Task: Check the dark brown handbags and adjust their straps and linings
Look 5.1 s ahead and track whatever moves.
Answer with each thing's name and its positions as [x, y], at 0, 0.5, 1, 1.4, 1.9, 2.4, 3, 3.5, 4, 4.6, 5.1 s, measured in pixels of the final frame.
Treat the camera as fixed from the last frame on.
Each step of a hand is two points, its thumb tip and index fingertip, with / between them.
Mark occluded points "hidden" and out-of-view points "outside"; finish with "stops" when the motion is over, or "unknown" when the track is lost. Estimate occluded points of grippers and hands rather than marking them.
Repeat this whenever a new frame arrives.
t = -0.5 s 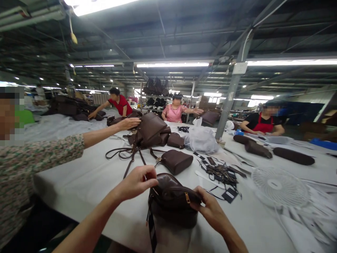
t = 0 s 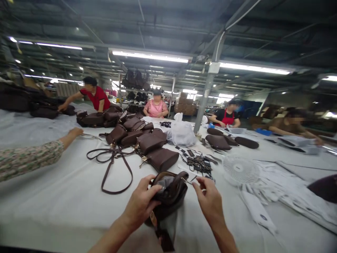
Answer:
dark brown handbag with top handle: [167, 195] [176, 194] [172, 191] [176, 191] [178, 196] [173, 202] [168, 198] [166, 204] [167, 202] [172, 209] [169, 204]
left hand: [154, 200]/[162, 189] [176, 208]/[176, 208] [173, 205]/[175, 194] [174, 208]/[178, 204] [172, 203]/[174, 197] [165, 192]/[170, 178] [157, 179]/[160, 173] [178, 187]/[179, 191] [177, 188]/[180, 193] [168, 186]/[171, 187] [163, 175]/[162, 179]
right hand: [191, 185]/[191, 183] [184, 189]/[184, 195] [172, 187]/[172, 189] [187, 175]/[184, 173] [192, 170]/[192, 177] [193, 176]/[193, 184] [181, 180]/[182, 192] [187, 192]/[189, 194] [182, 196]/[180, 185] [185, 197]/[182, 196] [179, 187]/[177, 188]

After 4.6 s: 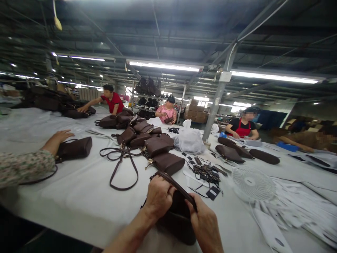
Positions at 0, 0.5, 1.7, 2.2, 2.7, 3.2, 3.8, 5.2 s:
dark brown handbag with top handle: [174, 211] [171, 206] [176, 209] [173, 202] [178, 204] [190, 215] [187, 215] [184, 212]
left hand: [171, 187]/[174, 189] [167, 176]/[165, 181] [159, 188]/[164, 182] [159, 188]/[161, 177] [164, 198]/[170, 187] [187, 227]/[193, 203] [187, 224]/[192, 205] [182, 211]/[183, 198]
right hand: [187, 201]/[184, 200] [182, 190]/[180, 191] [182, 183]/[178, 170] [169, 177]/[166, 182] [181, 195]/[185, 194] [202, 197]/[200, 203] [188, 204]/[193, 215] [178, 200]/[175, 202]

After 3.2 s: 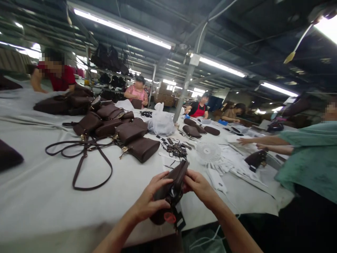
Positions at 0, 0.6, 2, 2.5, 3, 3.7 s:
dark brown handbag with top handle: [171, 193] [169, 195] [166, 193] [161, 193] [171, 151] [212, 133]
left hand: [170, 205]/[173, 183] [170, 202]/[172, 184] [164, 193]/[164, 180] [156, 193]/[160, 181] [121, 172]/[124, 165] [126, 166]/[126, 164]
right hand: [181, 175]/[179, 180] [171, 185]/[175, 193] [160, 185]/[157, 188] [168, 193]/[163, 175] [192, 148]/[190, 148] [148, 153]/[144, 152]

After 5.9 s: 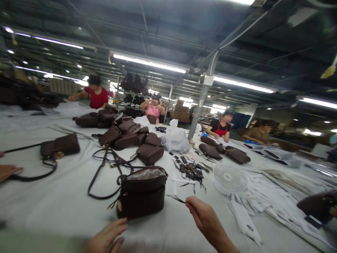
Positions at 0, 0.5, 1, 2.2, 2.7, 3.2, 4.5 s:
dark brown handbag with gold charm: [142, 193] [142, 193] [142, 193] [134, 204] stops
black hang tag with string: [184, 202] outside [120, 223] [132, 204] [129, 204] [118, 207] [122, 205]

